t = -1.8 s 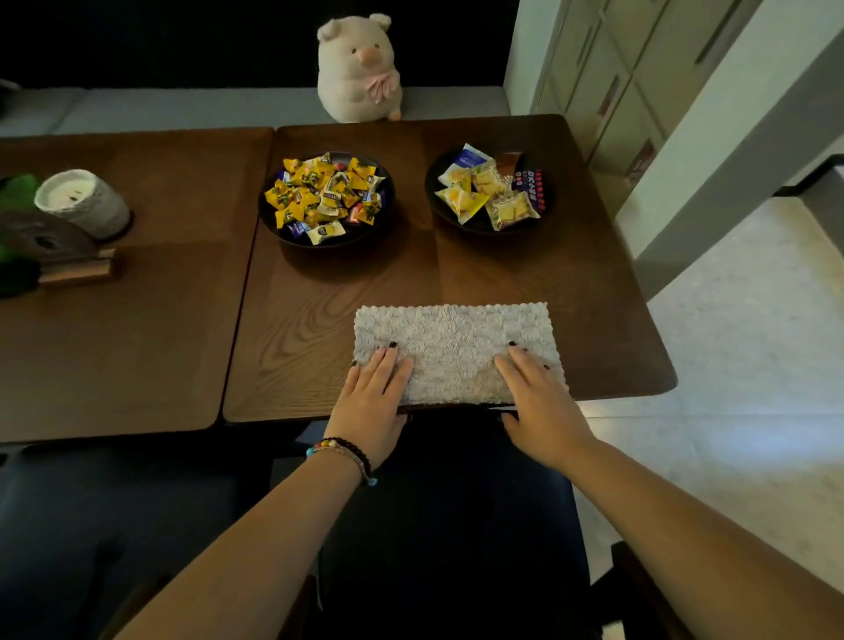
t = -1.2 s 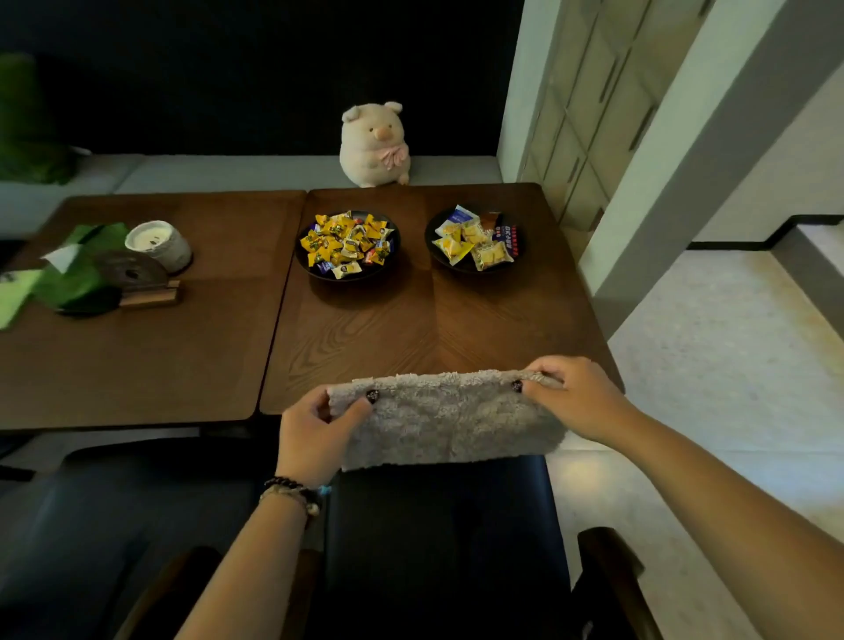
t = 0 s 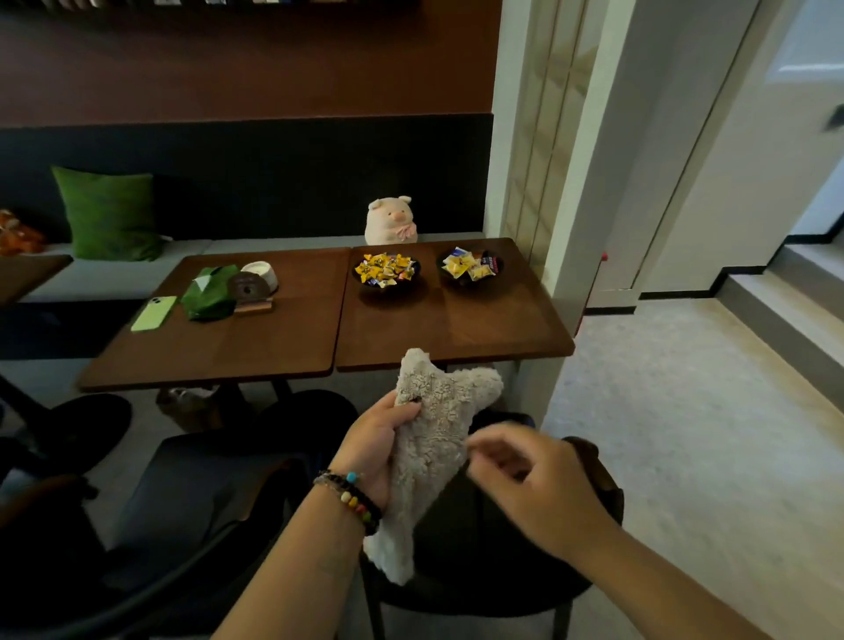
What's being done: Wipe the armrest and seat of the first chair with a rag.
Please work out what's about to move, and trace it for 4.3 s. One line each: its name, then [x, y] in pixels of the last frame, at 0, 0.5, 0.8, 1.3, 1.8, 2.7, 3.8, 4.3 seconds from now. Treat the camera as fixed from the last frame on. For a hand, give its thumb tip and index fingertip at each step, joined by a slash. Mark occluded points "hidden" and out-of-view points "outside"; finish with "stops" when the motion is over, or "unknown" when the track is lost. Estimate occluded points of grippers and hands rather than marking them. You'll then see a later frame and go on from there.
grey fluffy rag: [429, 449] [467, 480] [516, 461] [546, 396] [581, 464] [604, 461] [587, 466] [589, 468]
left hand: [420, 406]/[436, 393] [420, 414]/[435, 426] [465, 452]/[436, 400] [477, 363]/[484, 352] [547, 396]/[575, 405] [596, 498]/[568, 476] [610, 532]/[580, 504] [609, 526]/[580, 507]
right hand: [465, 458]/[460, 444] [500, 418]/[480, 427] [537, 426]/[536, 395] [583, 364]/[583, 346] [593, 423]/[572, 403] [615, 469]/[604, 446] [587, 474]/[574, 462] [587, 476]/[575, 460]

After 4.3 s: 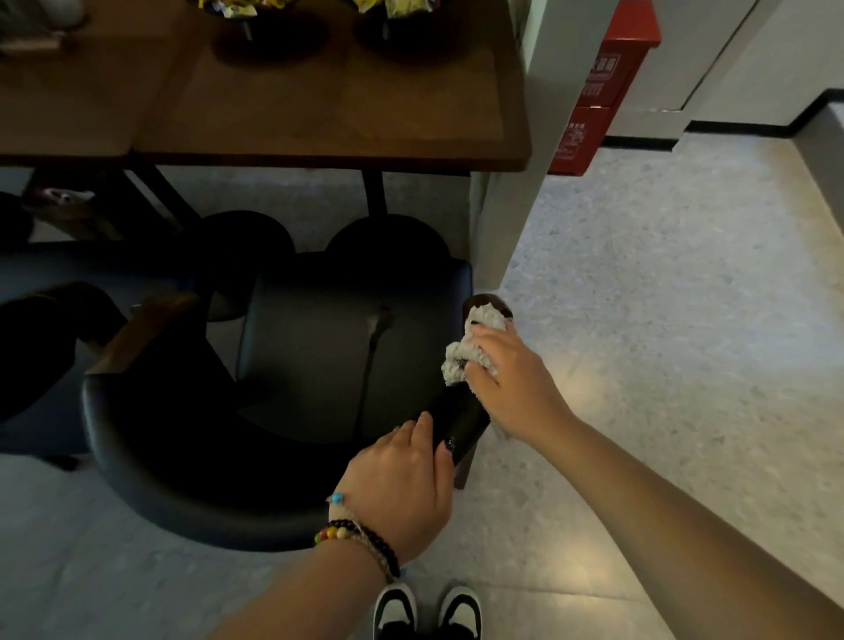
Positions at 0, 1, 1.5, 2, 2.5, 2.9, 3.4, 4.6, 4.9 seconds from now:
grey fluffy rag: [473, 346] [483, 390] [472, 391] [456, 408] [415, 449] [429, 448] [362, 491] [178, 469] [121, 438]
left hand: [450, 440]/[435, 400] [415, 446]/[416, 406] [324, 514]/[347, 455] [323, 514]/[345, 459] [300, 485]/[320, 448] [245, 474]/[275, 451] [222, 453]/[239, 409] [109, 373]/[143, 364] [97, 370]/[134, 364]
right hand: [466, 356]/[461, 330] [479, 385]/[475, 353] [454, 395]/[487, 363] [439, 419]/[467, 381] [397, 468]/[408, 422] [420, 444]/[430, 411] [345, 474]/[371, 440] [109, 492]/[128, 433] [94, 390]/[132, 365]

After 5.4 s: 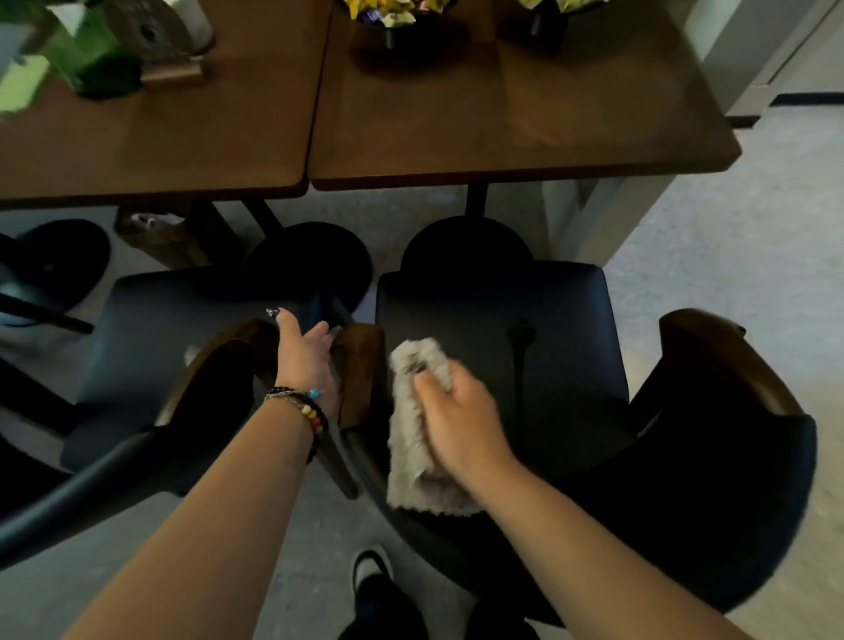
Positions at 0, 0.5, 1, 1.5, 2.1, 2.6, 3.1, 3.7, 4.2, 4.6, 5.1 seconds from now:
grey fluffy rag: [417, 429] [367, 345] [353, 366] [393, 365] [392, 379] [391, 373] [421, 429] [411, 438] [416, 488] [516, 526] [529, 525]
left hand: [286, 306]/[327, 321] [297, 283]/[335, 313] [296, 298]/[337, 323] [321, 311]/[343, 319] [355, 338]/[339, 319] [359, 341]/[342, 318] [368, 369]/[350, 349] [366, 368]/[348, 348] [359, 381]/[347, 360] [359, 427]/[336, 415] [381, 434]/[311, 419]
right hand: [416, 368]/[411, 363] [369, 309]/[389, 306] [331, 320]/[349, 317] [382, 321]/[383, 344] [386, 348]/[383, 347] [374, 351]/[377, 333] [398, 397]/[400, 409] [402, 400]/[397, 401] [387, 429]/[389, 418] [484, 475]/[486, 480] [490, 482]/[493, 480]

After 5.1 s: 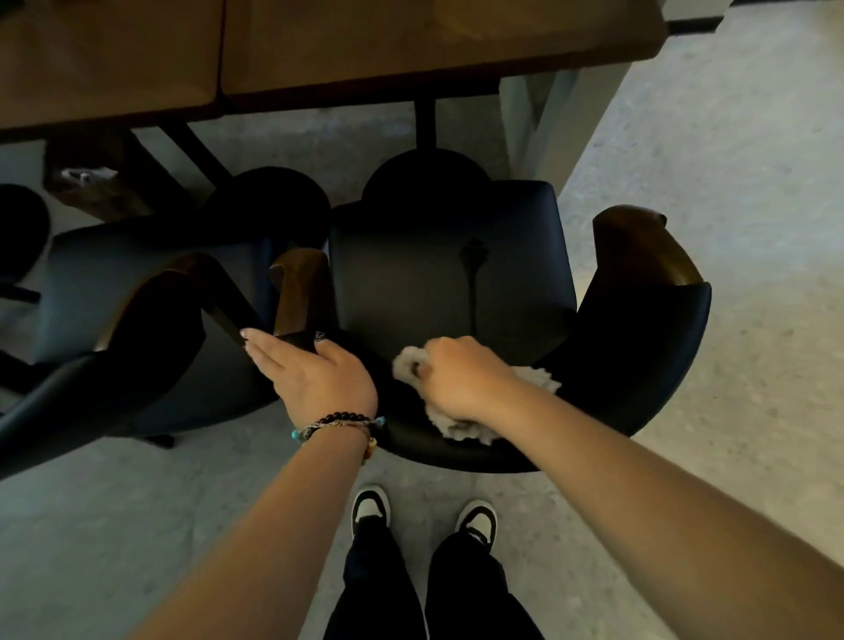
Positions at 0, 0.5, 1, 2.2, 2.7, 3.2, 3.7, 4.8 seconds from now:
grey fluffy rag: [462, 406] [528, 391] [663, 272] [457, 377] [413, 399] [433, 395] [485, 382] [700, 298]
left hand: [316, 338]/[245, 329] [370, 329]/[317, 283] [399, 336]/[376, 284] [350, 322]/[316, 258] [340, 319]/[312, 250] [357, 320]/[345, 272] [394, 338]/[388, 339] [388, 342]/[392, 312]
right hand: [424, 373]/[429, 373] [464, 382]/[469, 390] [599, 313]/[599, 318] [410, 357]/[421, 364] [365, 350]/[363, 364] [385, 361]/[385, 373] [434, 368]/[440, 370] [650, 319]/[617, 274]

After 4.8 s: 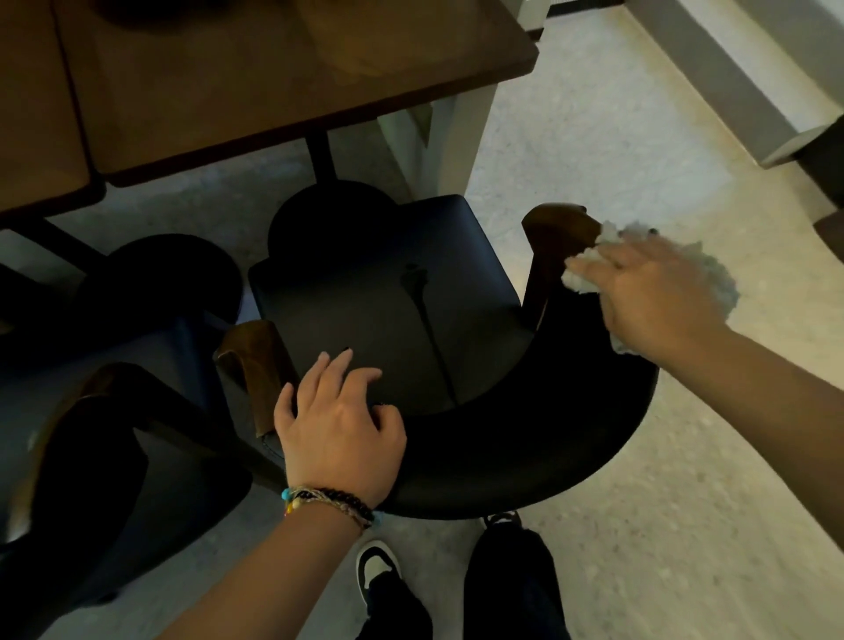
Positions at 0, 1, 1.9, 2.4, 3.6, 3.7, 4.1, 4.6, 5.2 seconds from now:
grey fluffy rag: [653, 274] [543, 218] [590, 222] [574, 242] [560, 273] [560, 263] [542, 220] [521, 226] [579, 272]
left hand: [387, 400]/[379, 366] [520, 254]/[471, 266] [502, 281]/[474, 291] [547, 223]/[529, 245] [549, 206]/[538, 235] [549, 209]/[539, 235] [513, 248]/[507, 264] [478, 243]/[467, 266] [554, 218]/[531, 235]
right hand: [616, 303]/[574, 270] [540, 207]/[530, 188] [566, 276]/[546, 266] [564, 226]/[554, 232] [553, 244]/[542, 260] [554, 234]/[541, 246] [520, 211]/[539, 212] [513, 283]/[503, 273] [572, 268]/[574, 281]

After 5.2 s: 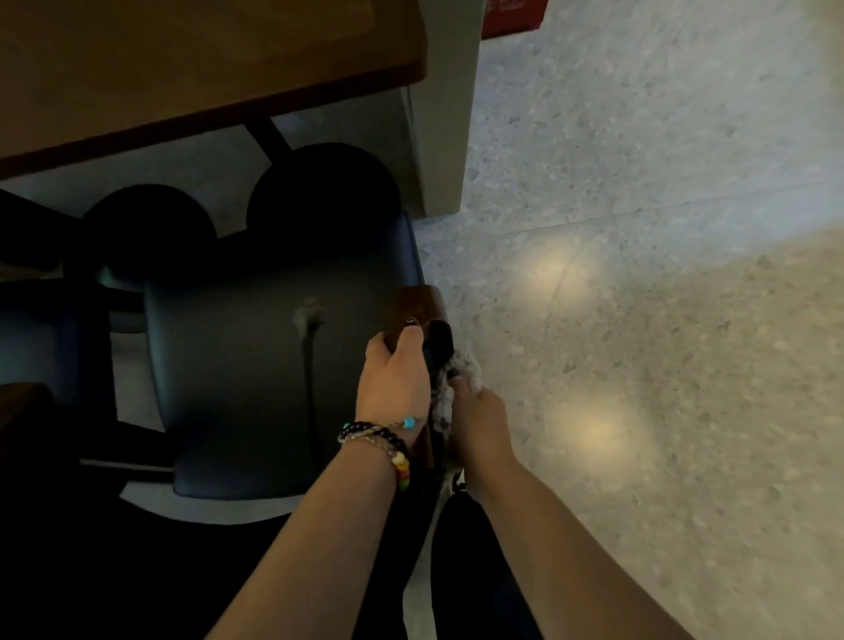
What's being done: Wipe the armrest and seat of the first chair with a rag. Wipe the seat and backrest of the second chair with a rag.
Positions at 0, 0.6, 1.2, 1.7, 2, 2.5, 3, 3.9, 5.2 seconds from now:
grey fluffy rag: [455, 387] [436, 379] [388, 562] [408, 609] [420, 601] outside outside outside [397, 233]
black chair with wooden armrests: [257, 422] [257, 422] [257, 422] [257, 422] [234, 416] [219, 445] [203, 523] [196, 534] [270, 444]
left hand: [403, 323]/[392, 327] [362, 346]/[397, 345] [298, 511]/[343, 507] [379, 450]/[397, 461] [385, 427]/[408, 452] [366, 463]/[397, 470] [343, 593]/[371, 557] [329, 523]/[339, 512] [338, 302]/[288, 320]
right hand: [452, 377]/[438, 401] [430, 360]/[428, 386] [361, 600]/[383, 514] [373, 538]/[406, 493] [370, 528]/[380, 501] [341, 599]/[361, 572] outside outside/[451, 590] [342, 191]/[343, 222]

